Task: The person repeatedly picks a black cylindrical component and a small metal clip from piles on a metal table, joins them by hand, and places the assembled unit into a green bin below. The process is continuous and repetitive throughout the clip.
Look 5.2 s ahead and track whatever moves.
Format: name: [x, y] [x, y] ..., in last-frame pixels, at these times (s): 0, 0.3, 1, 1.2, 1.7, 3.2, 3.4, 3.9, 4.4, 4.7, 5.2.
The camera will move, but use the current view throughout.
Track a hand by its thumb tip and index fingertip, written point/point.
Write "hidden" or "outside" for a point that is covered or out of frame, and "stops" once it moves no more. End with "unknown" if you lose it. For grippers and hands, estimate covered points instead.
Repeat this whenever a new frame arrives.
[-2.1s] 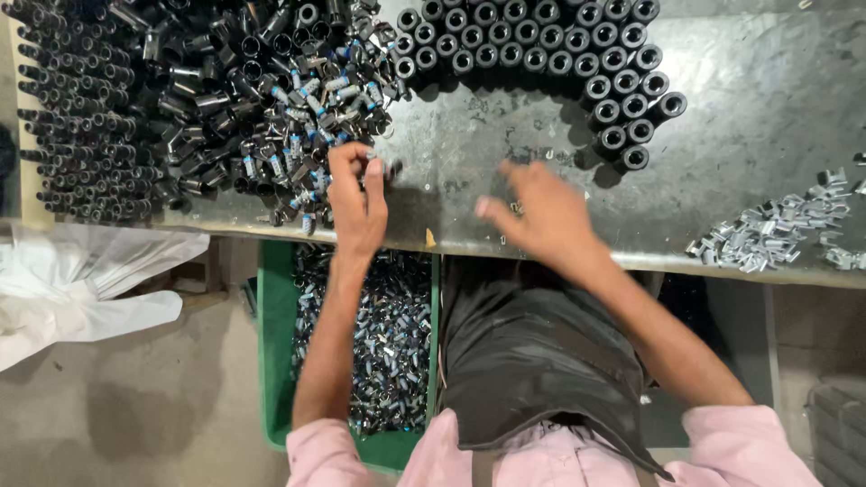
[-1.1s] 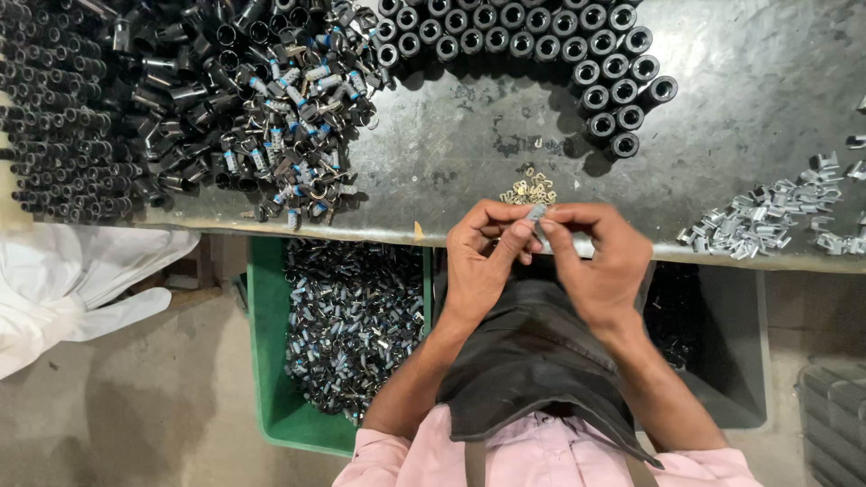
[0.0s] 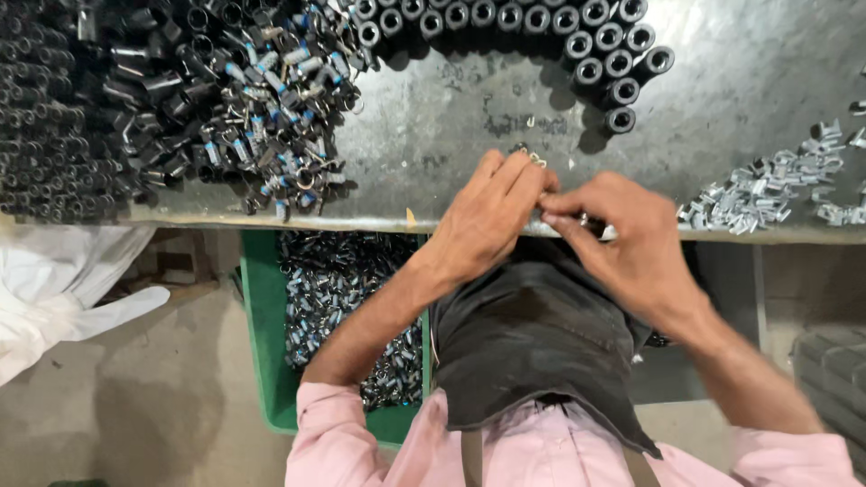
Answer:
blue-banded lock core with keys: hidden hidden hidden hidden [409, 173] [639, 188] [599, 199] [590, 222] hidden hidden hidden
black cylindrical housing: hidden hidden hidden hidden hidden [598, 169] [567, 194] hidden hidden hidden hidden
left hand: [528, 210]/[550, 186] [513, 249]/[543, 211] [320, 53]/[307, 41] [347, 63]/[345, 52] [410, 163]/[407, 151] [601, 183]/[606, 154] [570, 211]/[585, 182] [544, 211]/[551, 194] [524, 225]/[542, 208] [617, 357]/[633, 270] [407, 119]/[394, 101]
right hand: [560, 224]/[561, 206] [549, 252]/[535, 239] [646, 267]/[633, 245] [548, 158]/[552, 132] [481, 252]/[481, 233] [652, 202]/[641, 173] [595, 205]/[601, 186] [560, 225]/[575, 208] [547, 240]/[542, 221] [683, 302]/[678, 275] [520, 179]/[528, 154]

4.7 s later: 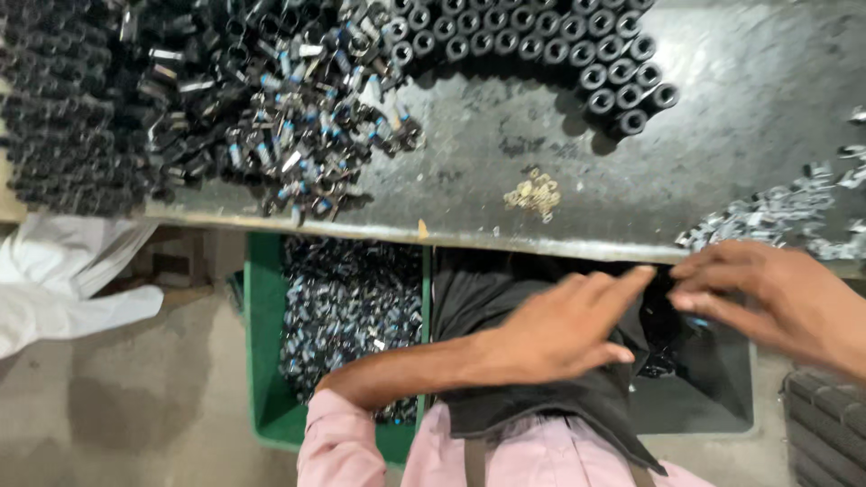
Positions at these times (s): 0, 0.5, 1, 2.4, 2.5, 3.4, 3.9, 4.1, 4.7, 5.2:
blue-banded lock core with keys: hidden hidden [400, 163] [530, 213] [536, 212] [619, 176] [553, 216] [588, 239] hidden hidden
black cylindrical housing: hidden hidden hidden hidden hidden [591, 160] [542, 214] hidden hidden hidden
left hand: [622, 357]/[638, 272] [415, 124]/[402, 106] [404, 158]/[402, 152] [519, 217]/[527, 210] [524, 218]/[531, 209] [587, 166]/[593, 137] [536, 226]/[557, 201] [532, 223]/[549, 209] [567, 320]/[584, 275] [395, 139]/[390, 121]
right hand: [686, 305]/[680, 279] [526, 183]/[534, 159] [501, 238]/[497, 225] [553, 217]/[558, 205] [553, 220]/[563, 211] [626, 189]/[613, 159] [571, 235]/[567, 215] [566, 241]/[563, 225] [677, 301]/[666, 260] [479, 240]/[490, 204]

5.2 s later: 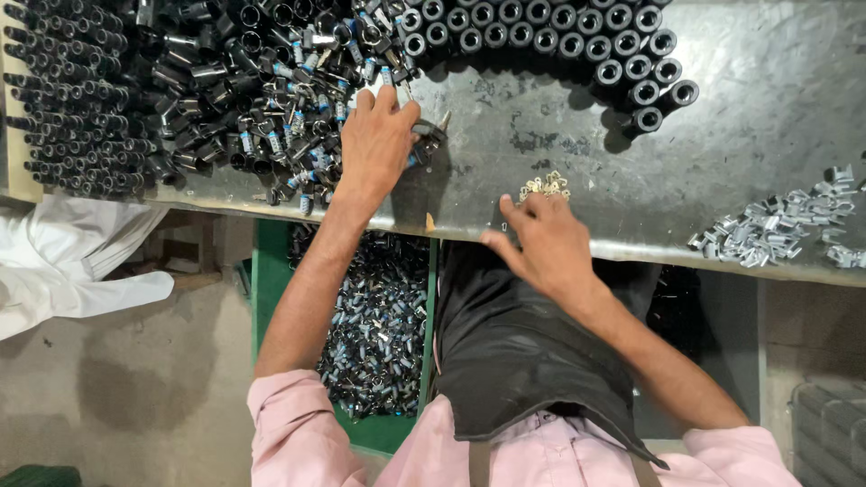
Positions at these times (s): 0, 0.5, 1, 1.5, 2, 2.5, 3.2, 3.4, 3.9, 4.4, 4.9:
blue-banded lock core with keys: hidden [500, 206] [544, 215] [568, 190] [582, 212] hidden hidden hidden hidden hidden hidden
blue-banded lock core with keys: hidden [415, 169] [415, 169] [415, 169] [415, 169] [415, 169] [415, 169] [419, 170] [500, 211] [520, 212] [573, 199]
black cylindrical housing: hidden hidden hidden [493, 120] [518, 173] [546, 231] hidden hidden hidden hidden hidden
small brass clip: hidden hidden hidden hidden hidden hidden hidden hidden [548, 233] [531, 220] hidden
left hand: [410, 135]/[406, 117] [484, 206]/[501, 196] [529, 211]/[527, 208] [510, 121]/[499, 103] [540, 194]/[553, 174] [534, 244]/[558, 213] [426, 184]/[402, 167] [425, 174]/[413, 165] [497, 219]/[516, 210] [509, 220]/[521, 214] [490, 129]/[482, 123]
right hand: [491, 239]/[503, 203] [527, 223]/[535, 212] [550, 214]/[539, 201] [575, 198]/[557, 178] [558, 207]/[572, 191] [563, 251]/[545, 241] [631, 317]/[621, 284] [527, 262]/[531, 215] [553, 238]/[554, 232] [537, 223]/[550, 217] [592, 211]/[568, 195]

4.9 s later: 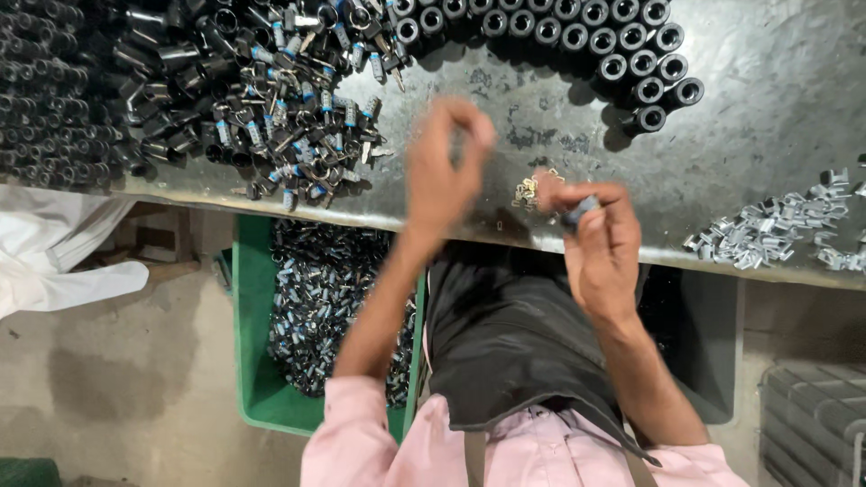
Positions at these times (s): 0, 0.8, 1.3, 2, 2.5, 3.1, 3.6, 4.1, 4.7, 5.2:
blue-banded lock core with keys: [582, 211] [523, 206] [558, 219] hidden hidden hidden hidden hidden hidden hidden
blue-banded lock core with keys: hidden hidden hidden hidden hidden [509, 210] [518, 212] [597, 198] [536, 189] [554, 223]
left hand: [487, 129]/[477, 122] [494, 208]/[513, 174] [510, 209]/[521, 188] [457, 188]/[461, 175] [394, 133]/[383, 119] [497, 208]/[514, 202] [526, 231]/[513, 205] [474, 68]/[448, 59] [509, 197]/[524, 165] [508, 221]/[529, 198]
right hand: [591, 217]/[566, 200] [526, 225]/[524, 205] [531, 219]/[543, 205] [627, 316]/[615, 270] [514, 257]/[515, 229] [528, 212]/[540, 205] [543, 220]/[552, 210] [606, 210]/[575, 193] [542, 197]/[543, 168] [538, 226]/[549, 211]

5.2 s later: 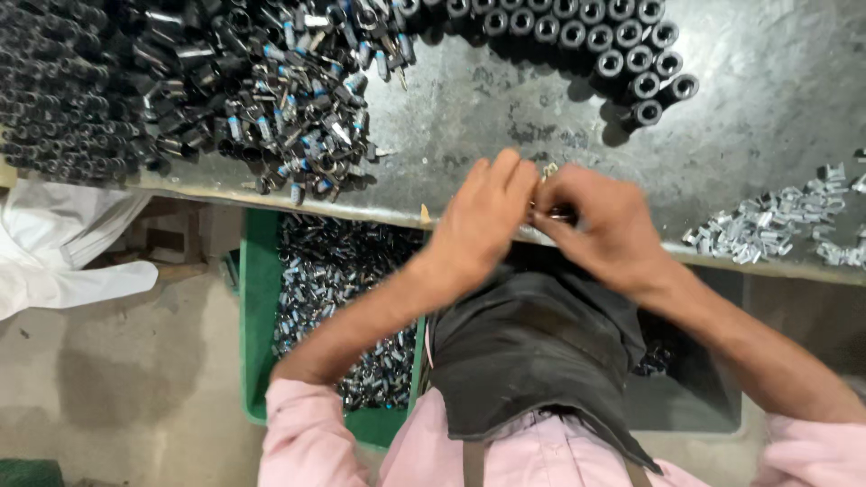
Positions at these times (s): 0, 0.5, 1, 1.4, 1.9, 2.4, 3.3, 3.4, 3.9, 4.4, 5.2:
blue-banded lock core with keys: hidden hidden [376, 111] [518, 192] [552, 199] [595, 188] [573, 208] [560, 217] [555, 232] hidden hidden
black cylindrical housing: hidden hidden hidden hidden hidden [495, 73] [509, 205] [506, 208] [514, 216] hidden hidden
left hand: [509, 213]/[530, 190] [394, 69]/[367, 65] [374, 114]/[372, 102] [503, 196]/[517, 183] [535, 208]/[536, 204] [518, 74]/[501, 61] [529, 209]/[521, 185] [526, 210]/[518, 186] [503, 206]/[525, 185] [559, 260]/[570, 207] [396, 129]/[403, 119]
right hand: [539, 217]/[550, 202] [558, 256]/[551, 232] [515, 255]/[510, 227] [544, 208]/[549, 194] [550, 203]/[538, 187] [604, 188]/[594, 157] [584, 204]/[547, 199] [567, 212]/[542, 202] [528, 227]/[527, 209] [570, 243]/[574, 222] [516, 248]/[516, 202]

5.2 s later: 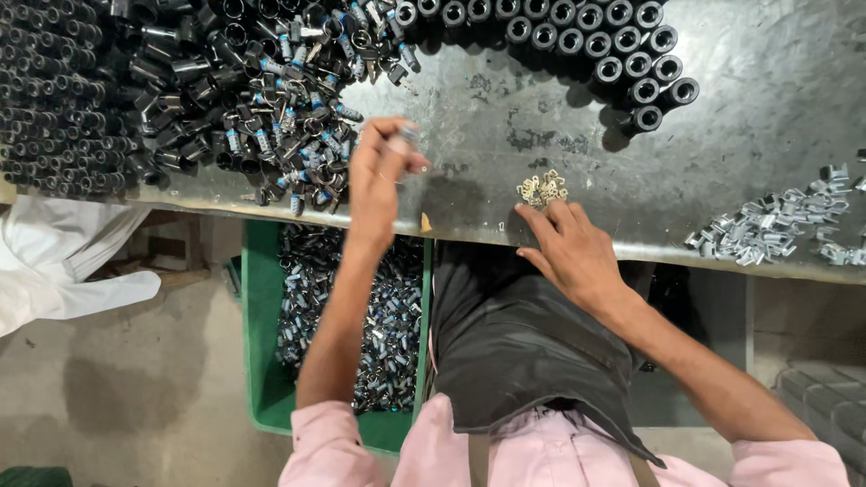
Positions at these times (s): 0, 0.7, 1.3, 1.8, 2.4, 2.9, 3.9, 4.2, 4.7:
blue-banded lock core with keys: [403, 139] [535, 214] [622, 195] [560, 187] [685, 260] hidden hidden hidden hidden
black cylindrical housing: hidden hidden [508, 37] [546, 184] hidden hidden hidden hidden hidden
small bunch of lock cores with keys: hidden hidden hidden hidden hidden hidden hidden [381, 72] [392, 89]
glossy black metal sleeve: hidden hidden hidden hidden hidden hidden [393, 95] [393, 95] [354, 36]
left hand: [401, 139]/[408, 129] [521, 225]/[531, 210] [528, 55]/[519, 30] [537, 189]/[560, 160] [591, 295]/[597, 263] unknown
right hand: [522, 256]/[521, 210] [549, 214]/[562, 209] [622, 199]/[604, 195] [563, 201]/[568, 179] [641, 287]/[636, 261] [668, 336]/[648, 292] [633, 328]/[618, 288] [633, 326]/[617, 284] [619, 330]/[604, 290]

